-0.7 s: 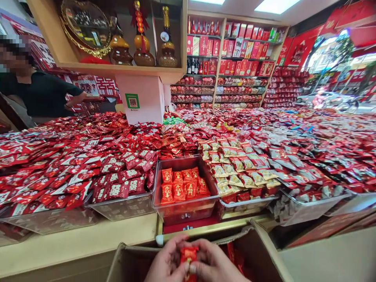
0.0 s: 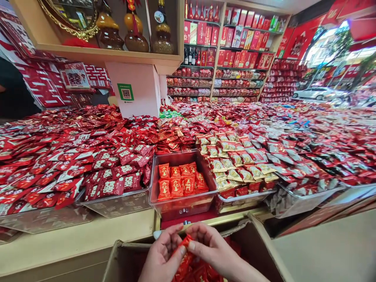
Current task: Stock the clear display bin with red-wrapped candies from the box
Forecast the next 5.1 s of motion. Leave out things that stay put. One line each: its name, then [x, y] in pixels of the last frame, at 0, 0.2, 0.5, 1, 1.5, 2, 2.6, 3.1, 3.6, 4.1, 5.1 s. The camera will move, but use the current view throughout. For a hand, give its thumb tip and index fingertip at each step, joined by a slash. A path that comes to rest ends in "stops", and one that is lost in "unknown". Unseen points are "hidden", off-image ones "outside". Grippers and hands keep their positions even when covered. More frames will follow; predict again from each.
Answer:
red candy packet with gold lettering: [186, 244] [185, 239] [186, 241] [188, 243] [187, 240] [191, 252] [189, 259] [194, 257] [196, 263] [194, 247] [193, 248]
left hand: [186, 243]/[181, 225] [188, 240]/[185, 233] [185, 241]/[185, 234] [182, 239]/[178, 236] [188, 245]/[188, 237] [189, 261]/[195, 255] [191, 260]/[198, 257] [194, 265]/[198, 263] [190, 250]/[194, 243] [198, 255]/[198, 232] [190, 259]/[193, 249]
right hand: [189, 242]/[189, 239] [194, 234]/[191, 230] [197, 231]/[191, 231] [201, 233]/[197, 232] [200, 235]/[196, 232] [196, 241]/[192, 237] [202, 258]/[195, 245] [204, 270]/[199, 259] [203, 253]/[200, 250] [199, 241]/[201, 242] [199, 256]/[197, 246]

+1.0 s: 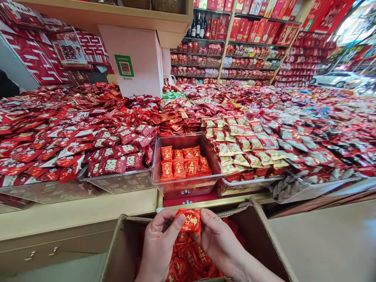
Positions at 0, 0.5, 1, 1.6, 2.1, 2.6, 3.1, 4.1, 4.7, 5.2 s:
red candy packet with gold lettering: [189, 221] [188, 219] [192, 229] [189, 236] [196, 235] [196, 240] [195, 225] [194, 226] [197, 240] [197, 245]
left hand: [183, 218]/[179, 214] [189, 223]/[189, 216] [190, 236]/[196, 232] [192, 237]/[199, 235] [195, 242]/[199, 241] [191, 228]/[195, 221] [199, 233]/[199, 212] [190, 236]/[194, 227] [189, 244]/[196, 240] [192, 252]/[198, 247]
right hand: [202, 212]/[198, 212] [201, 214]/[197, 212] [197, 219]/[193, 216] [203, 235]/[196, 224] [205, 246]/[201, 237] [204, 231]/[201, 228] [200, 220]/[202, 221] [200, 233]/[198, 225] [203, 247]/[201, 245] [204, 248]/[202, 248]

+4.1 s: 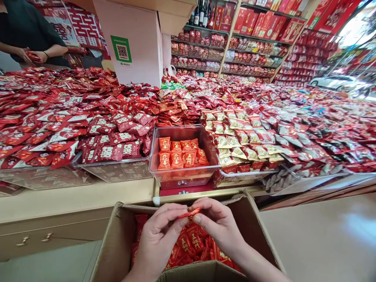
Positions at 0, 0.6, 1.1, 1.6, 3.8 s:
red candy packet with gold lettering: [190, 213] [192, 226] [192, 230] [193, 231] [203, 227]
left hand: [186, 222]/[190, 213] [184, 229]/[192, 225] [187, 236]/[194, 231] [189, 236]/[196, 235] [203, 244]/[202, 228]
right hand: [196, 219]/[194, 211] [199, 231]/[197, 229] [199, 233]/[198, 232] [200, 233]/[199, 232] [218, 241]/[212, 233]

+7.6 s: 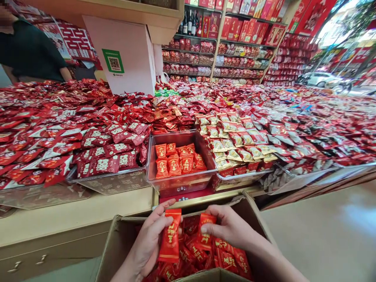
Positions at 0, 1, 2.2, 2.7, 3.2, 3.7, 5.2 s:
right hand: [202, 231]/[208, 231] [220, 244]/[219, 242] [196, 230]/[192, 226] [195, 242]/[190, 234] [211, 241]/[209, 234] [221, 232]/[218, 235] [217, 235]/[219, 232]

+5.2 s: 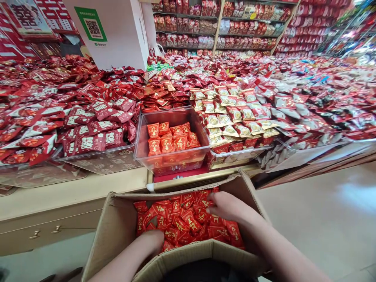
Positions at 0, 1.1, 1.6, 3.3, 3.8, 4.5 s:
red candy packet with gold lettering: hidden [182, 199] [175, 126] stops
red candy packet with gold lettering: hidden hidden hidden hidden [179, 206] [166, 201]
left hand: [175, 217]/[174, 221] [170, 200]/[178, 201] [180, 217]/[184, 214] unknown
right hand: [209, 209]/[211, 207] [184, 210]/[176, 195] [171, 130]/[172, 126] [186, 176]/[184, 177] [180, 211]/[177, 201] [182, 209]/[181, 211]

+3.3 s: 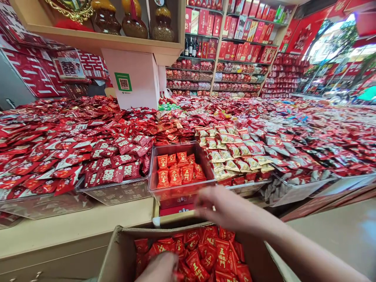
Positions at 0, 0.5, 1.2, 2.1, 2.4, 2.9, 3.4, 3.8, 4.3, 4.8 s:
red candy packet with gold lettering: [182, 157] [182, 157] [182, 157] [182, 157] [182, 157] [177, 171] [171, 191] [164, 212] [169, 226] [180, 167]
red candy packet with gold lettering: hidden [194, 242] [182, 236] hidden hidden hidden hidden [183, 161] [183, 161] hidden
right hand: [199, 210]/[197, 210] [194, 248]/[189, 237] [196, 246]/[195, 249] [189, 158]/[190, 161] [189, 159]/[190, 162] [172, 162]/[170, 161] [174, 156]/[174, 158] [170, 228]/[175, 227] [178, 249]/[183, 251] [171, 175]/[174, 176]

